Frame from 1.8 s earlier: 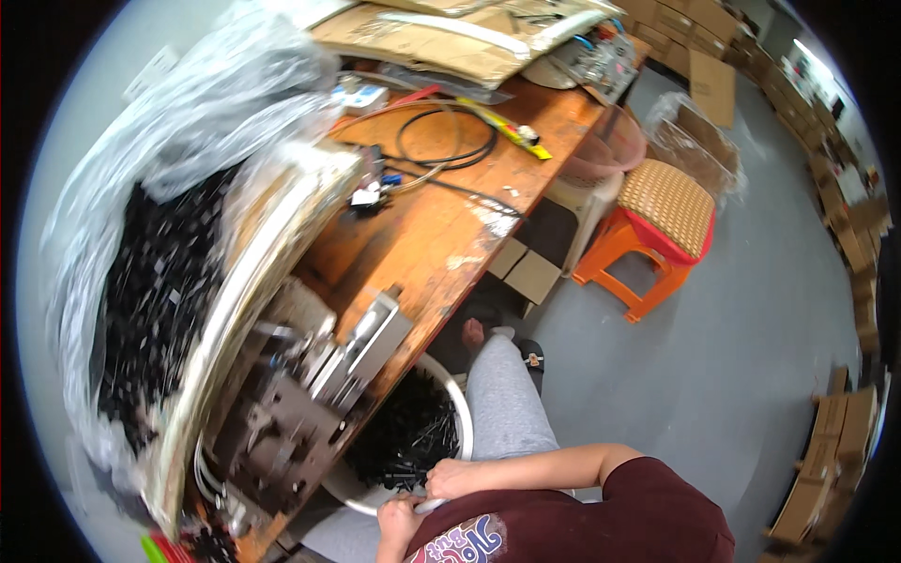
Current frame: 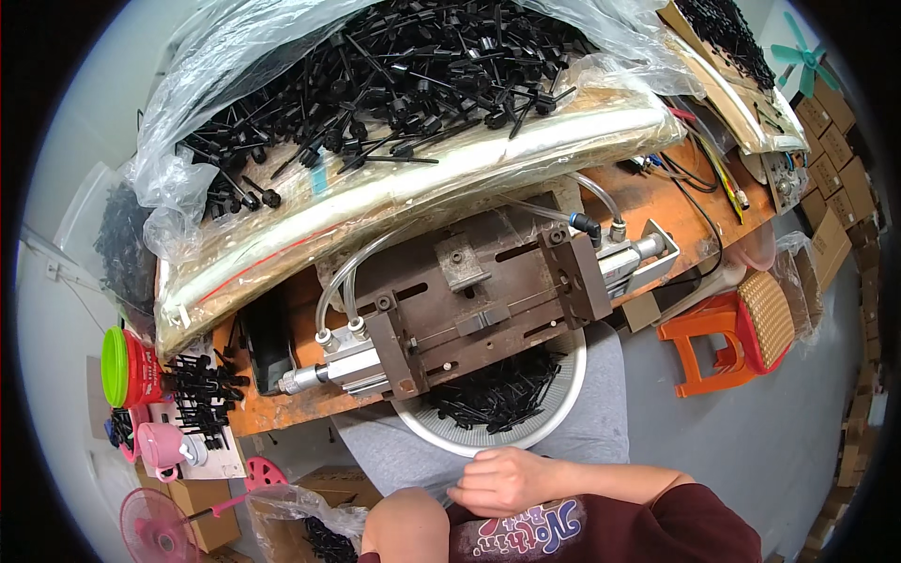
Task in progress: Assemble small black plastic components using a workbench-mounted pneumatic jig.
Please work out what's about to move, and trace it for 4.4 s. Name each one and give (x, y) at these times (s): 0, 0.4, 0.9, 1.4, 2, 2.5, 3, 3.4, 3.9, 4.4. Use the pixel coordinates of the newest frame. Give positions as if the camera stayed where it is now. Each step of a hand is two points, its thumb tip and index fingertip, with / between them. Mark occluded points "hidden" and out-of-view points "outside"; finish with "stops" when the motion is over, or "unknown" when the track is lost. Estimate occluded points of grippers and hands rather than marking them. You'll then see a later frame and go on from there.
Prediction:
black plastic wand with cap: hidden hidden hidden hidden (462, 28) (511, 387) (490, 313) (477, 308) (478, 309) (488, 335)
black plastic wand with cap: hidden hidden hidden hidden hidden hidden (613, 394) (612, 397) (597, 397) (555, 400)
black plastic wand with cap: hidden hidden hidden hidden hidden (514, 339) (586, 317) (588, 322) (603, 339) (584, 350)
right hand: (469, 502)/(459, 491) (488, 458)/(479, 453) (387, 144)/(373, 142) (397, 152)/(385, 134) (418, 71)/(417, 57) (523, 403)/(512, 379) (580, 364)/(578, 360) (578, 372)/(580, 366) (569, 393)/(576, 381) (551, 400)/(539, 382)

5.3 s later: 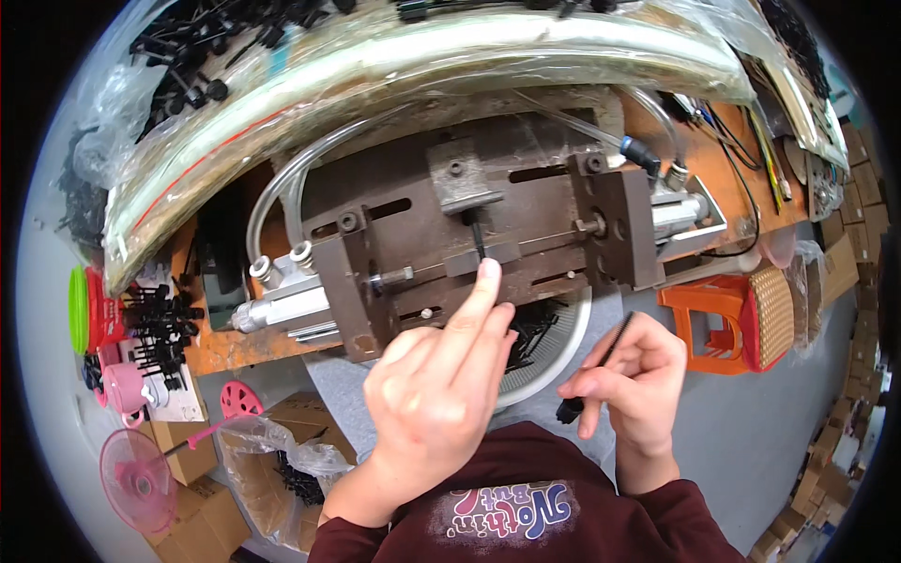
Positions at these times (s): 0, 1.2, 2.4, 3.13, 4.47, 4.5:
black plastic wand with cap: (597, 366) (565, 397) (565, 407) (565, 412) hidden hidden
left hand: (498, 344)/(498, 316) (514, 471)/(528, 457) (509, 482)/(531, 454) (514, 484)/(533, 457) (196, 418)/(181, 410) (190, 408)/(177, 400)
right hand: (575, 373)/(602, 365) (593, 350)/(563, 356) (601, 364)/(564, 379) (582, 380)/(556, 381) unknown

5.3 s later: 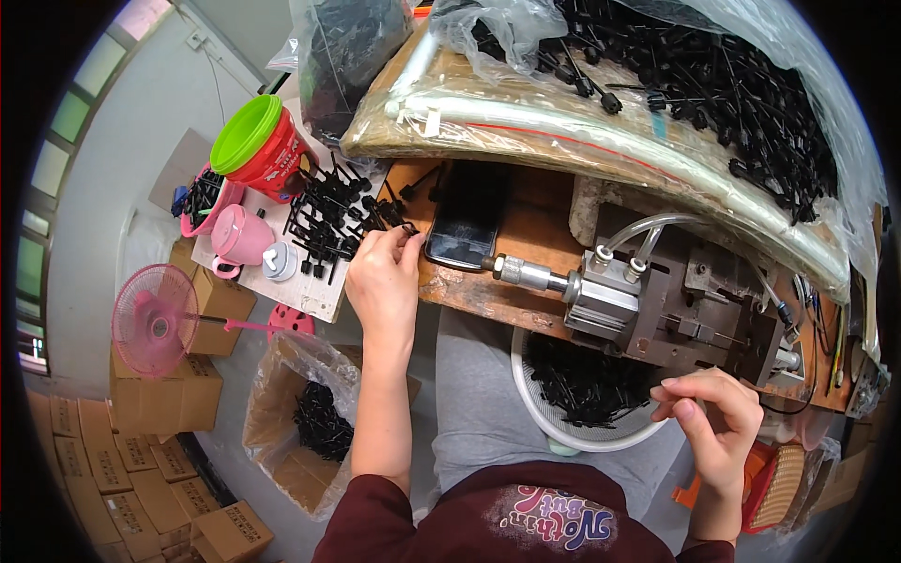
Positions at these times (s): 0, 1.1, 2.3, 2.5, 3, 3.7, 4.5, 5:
black plastic wand with cap: hidden (767, 183) (736, 164) (666, 410) (681, 429) (693, 425) (693, 420) (681, 425)
left hand: (415, 236)/(401, 231) outside (644, 391)/(647, 378) (645, 442)/(663, 347) (633, 480)/(659, 452) (633, 485)/(653, 464) unknown
right hand: (672, 404)/(669, 385) (816, 278)/(818, 262) (763, 213)/(768, 199) (692, 418)/(699, 407) (707, 400)/(695, 397) (720, 393)/(700, 396) (714, 394)/(697, 393) (705, 400)/(691, 395)

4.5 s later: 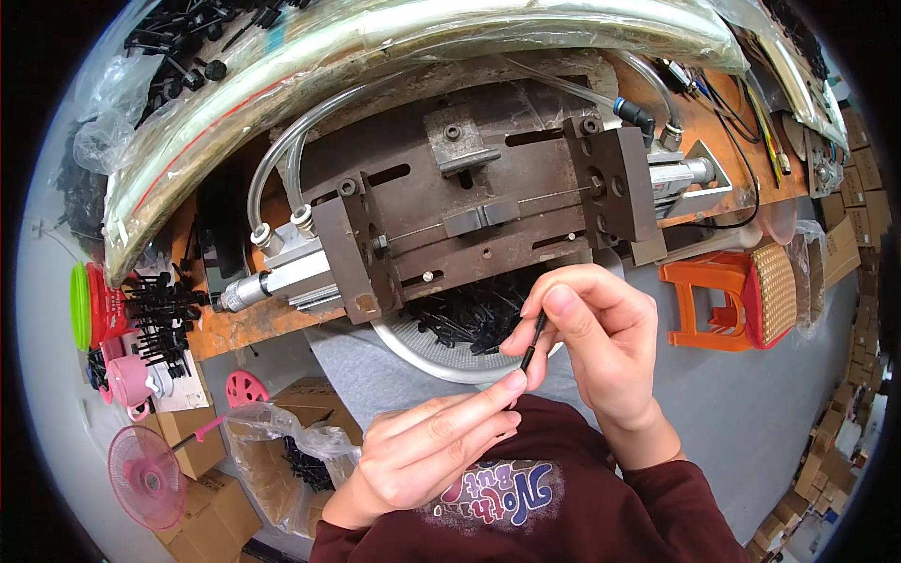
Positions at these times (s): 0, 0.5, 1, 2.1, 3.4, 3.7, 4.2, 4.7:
black plastic wand with cap: (531, 352) (526, 357) (522, 363) (522, 325) (482, 201) (508, 289) hidden hidden
right hand: (556, 294)/(527, 304) (547, 308)/(521, 310) (536, 325)/(512, 327) (520, 338)/(502, 329) outside outside outside outside

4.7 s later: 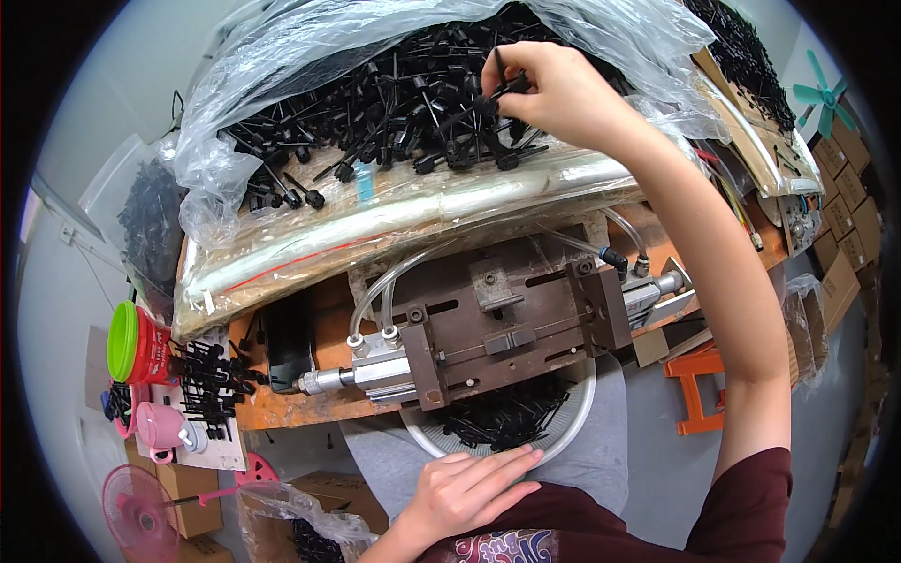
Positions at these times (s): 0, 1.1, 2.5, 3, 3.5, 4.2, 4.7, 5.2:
black plastic wand with cap: (503, 87) (541, 381) (507, 330) hidden hidden hidden hidden hidden
black plastic wand with cap: hidden hidden (617, 413) (579, 447) (508, 335) (507, 332) (508, 333) (509, 424)
black plastic wand with cap: hidden hidden (633, 385) (620, 371) (636, 367) (640, 374) (632, 377) (615, 385)
black plastic wand with cap: hidden hidden (655, 356) (659, 342) (659, 350) (657, 357) (649, 361) (631, 373)
left hand: (529, 485)/(530, 455) (534, 450)/(506, 388) (526, 408)/(523, 380) (561, 505)/(561, 475) (521, 406)/(522, 384) (528, 398)/(525, 375) (525, 403)/(523, 379) (549, 456)/(522, 396)
right hand: (500, 99)/(494, 84) (569, 318)/(554, 323) (635, 371)/(620, 368) (633, 350)/(614, 348) (652, 347)/(630, 345) (666, 340)/(643, 361) (655, 344)/(631, 367) (639, 347)/(617, 383)

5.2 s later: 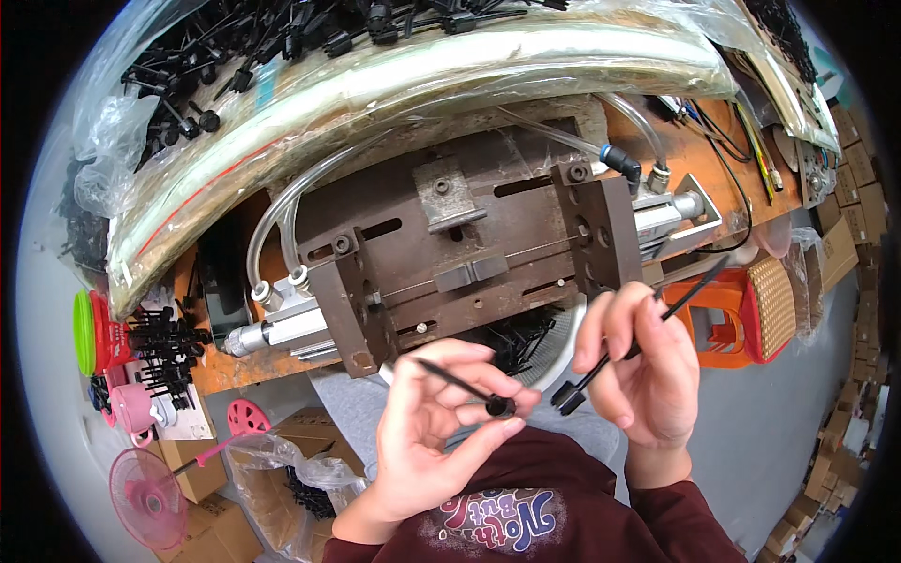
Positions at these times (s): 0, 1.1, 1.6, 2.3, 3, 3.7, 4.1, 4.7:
black plastic wand with cap: (472, 390) (530, 389) (537, 498) (532, 379) (548, 395) (562, 402) (554, 408) (537, 370)
black plastic wand with cap: (619, 352) (469, 258) (478, 297) hidden hidden hidden hidden hidden
black plastic wand with cap: (641, 331) (648, 341) (578, 347) (473, 259) hidden hidden hidden hidden
left hand: (525, 431)/(489, 352) (483, 361)/(483, 332) (527, 429)/(555, 404) (487, 357)/(488, 326) (521, 470)/(525, 431) (523, 475)/(539, 455) (525, 475)/(535, 454) (520, 450)/(520, 429)
right hand: (654, 295)/(620, 343) (662, 345)/(603, 358) (560, 367)/(555, 366) (573, 365)/(567, 340) (578, 341)/(562, 345) (584, 346)/(563, 359) (576, 364)/(551, 378) (531, 388)/(517, 377)

